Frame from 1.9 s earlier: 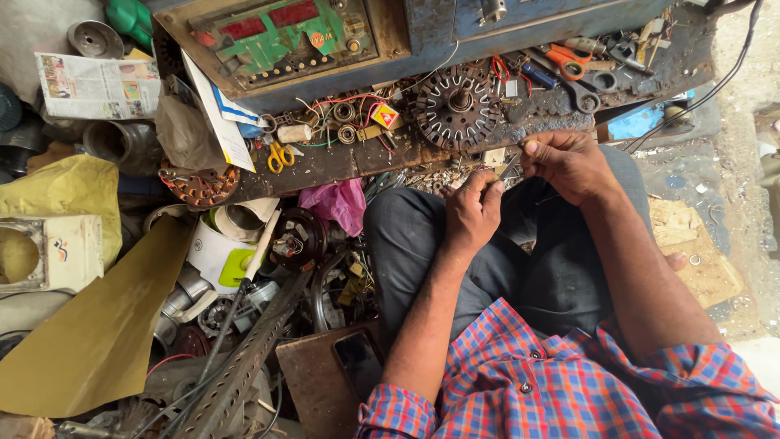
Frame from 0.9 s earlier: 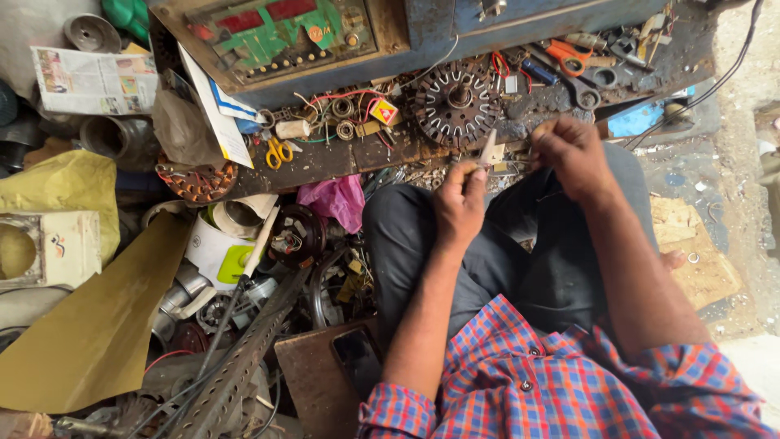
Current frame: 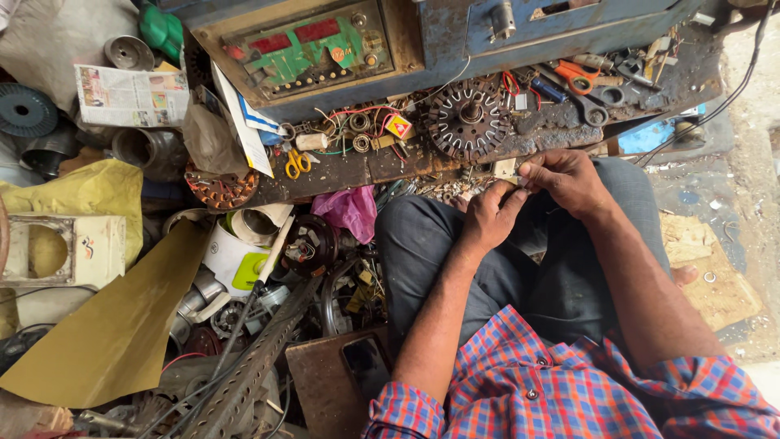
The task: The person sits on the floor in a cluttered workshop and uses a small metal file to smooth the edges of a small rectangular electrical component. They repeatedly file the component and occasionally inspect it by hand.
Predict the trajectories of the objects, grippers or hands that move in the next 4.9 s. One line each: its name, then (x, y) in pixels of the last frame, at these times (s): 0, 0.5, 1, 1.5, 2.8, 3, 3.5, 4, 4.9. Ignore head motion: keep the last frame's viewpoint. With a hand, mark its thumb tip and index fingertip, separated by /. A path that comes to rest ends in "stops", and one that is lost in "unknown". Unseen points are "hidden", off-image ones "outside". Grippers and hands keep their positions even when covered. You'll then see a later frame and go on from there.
small flat metal file blade: (522, 184) (519, 185) (447, 161) (442, 161) (440, 156) (441, 155) (440, 156) (502, 151) (517, 179)
left hand: (521, 193)/(521, 187) (517, 187)/(510, 193) (464, 172)/(464, 174) (464, 170)/(461, 165) (444, 167)/(459, 160) (444, 167)/(459, 162) (451, 169)/(458, 169) (494, 175)/(499, 181) (454, 170)/(432, 158)
right hand: (527, 167)/(525, 172) (526, 166)/(526, 177) (506, 176)/(499, 157) (499, 163)/(494, 163) (495, 153)/(492, 161) (495, 153)/(492, 160) (494, 153)/(492, 162) (503, 159)/(500, 162) (501, 150)/(499, 142)

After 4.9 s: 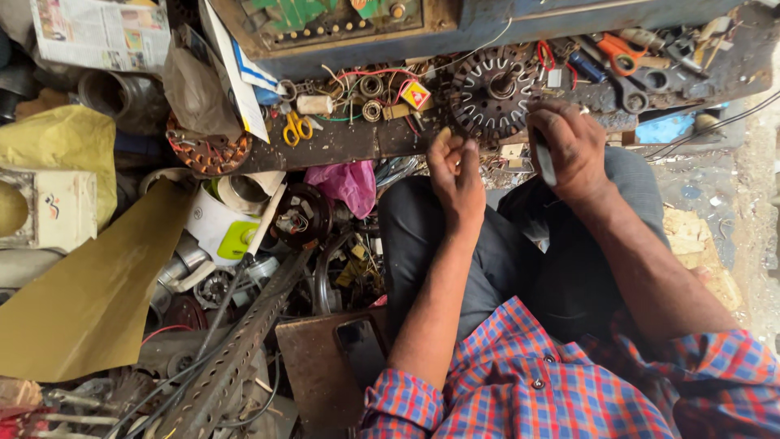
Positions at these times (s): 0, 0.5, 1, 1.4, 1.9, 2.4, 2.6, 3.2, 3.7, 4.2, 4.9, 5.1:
small flat metal file blade: (545, 161) (537, 160) (537, 150) (548, 138) (542, 142) (528, 158) (539, 149) (542, 143) (536, 147) (534, 153) (536, 147) (536, 139)
left hand: (471, 146)/(448, 130) (485, 137)/(459, 121) stops
right hand: (530, 127)/(529, 118) (520, 124)/(516, 118) (517, 118)/(517, 112) (521, 109)/(519, 107) (519, 111)/(520, 110) (517, 119)/(514, 119) (518, 115)/(516, 113) stops

